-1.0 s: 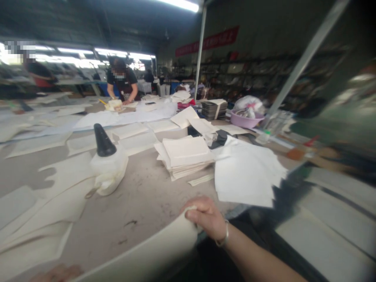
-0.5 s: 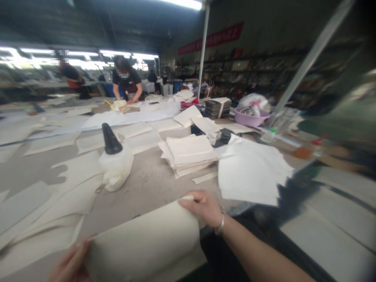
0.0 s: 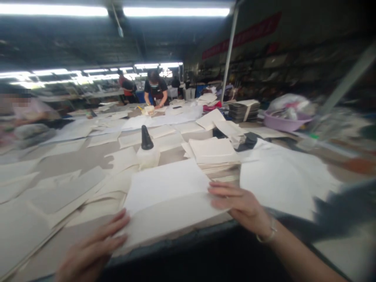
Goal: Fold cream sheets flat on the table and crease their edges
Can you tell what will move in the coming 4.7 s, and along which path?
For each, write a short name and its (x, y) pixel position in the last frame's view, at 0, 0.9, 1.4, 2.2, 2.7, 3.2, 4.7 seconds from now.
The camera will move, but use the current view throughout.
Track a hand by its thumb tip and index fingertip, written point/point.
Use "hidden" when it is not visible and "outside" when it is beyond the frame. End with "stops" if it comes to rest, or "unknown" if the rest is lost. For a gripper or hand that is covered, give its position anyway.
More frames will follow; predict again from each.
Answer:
cream sheet: (170, 202) (181, 236) (170, 213) (174, 213) (174, 208) (170, 211) (174, 211)
right hand: (225, 207)/(213, 207) (227, 239)/(215, 238) (204, 177)/(202, 167) (180, 200)/(181, 187) (155, 223)/(158, 201) (175, 195)/(183, 180) (181, 201)/(186, 185)

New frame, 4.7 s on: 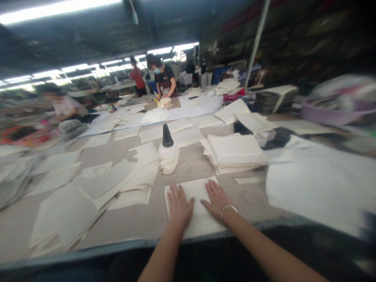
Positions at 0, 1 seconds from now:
left hand: (194, 198)/(182, 187) (185, 197)/(175, 184)
right hand: (203, 199)/(207, 183) (194, 207)/(197, 190)

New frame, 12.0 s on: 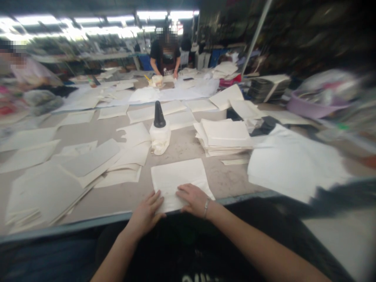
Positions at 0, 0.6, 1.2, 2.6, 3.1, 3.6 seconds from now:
left hand: (163, 214)/(164, 199) (161, 214)/(165, 203) (159, 210)/(162, 209) (161, 197)/(167, 194) (164, 193)/(169, 194) (151, 192)/(154, 196)
right hand: (181, 212)/(176, 195) (180, 211)/(176, 201) (175, 213)/(174, 201) (175, 183)/(178, 189) stops

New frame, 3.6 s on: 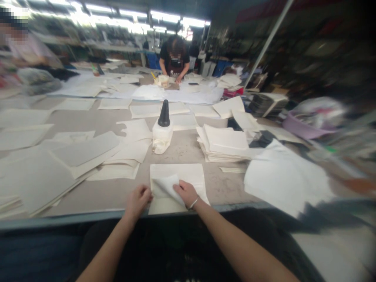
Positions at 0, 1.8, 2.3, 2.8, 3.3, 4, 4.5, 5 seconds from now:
cream sheet: (177, 186) (176, 170) (174, 176) (171, 184) (175, 189) stops
left hand: (149, 191)/(151, 196) (183, 182)/(178, 168) unknown
right hand: (174, 185)/(175, 190) (181, 177)/(181, 164) unknown

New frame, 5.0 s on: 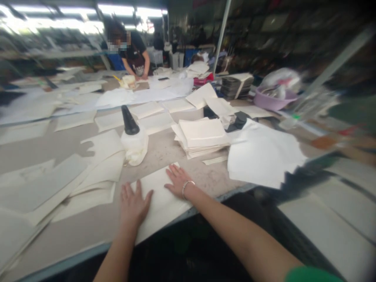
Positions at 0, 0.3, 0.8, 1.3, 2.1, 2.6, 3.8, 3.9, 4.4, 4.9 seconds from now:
narrow cream creasing strip: (215, 161) (215, 161) (215, 161) (215, 161) (215, 161) (201, 163) (208, 176) (203, 172) (184, 169) (178, 167)
left hand: (149, 192)/(137, 182) (168, 212)/(159, 195) (152, 239)/(138, 223) unknown
right hand: (165, 185)/(167, 170) (165, 186)/(167, 172) (165, 185)/(167, 171) (152, 206)/(153, 185) (198, 168)/(196, 158) (206, 163)/(204, 162) (216, 173)/(212, 171) (213, 172)/(209, 170) (190, 173)/(183, 164) (186, 170)/(183, 170)

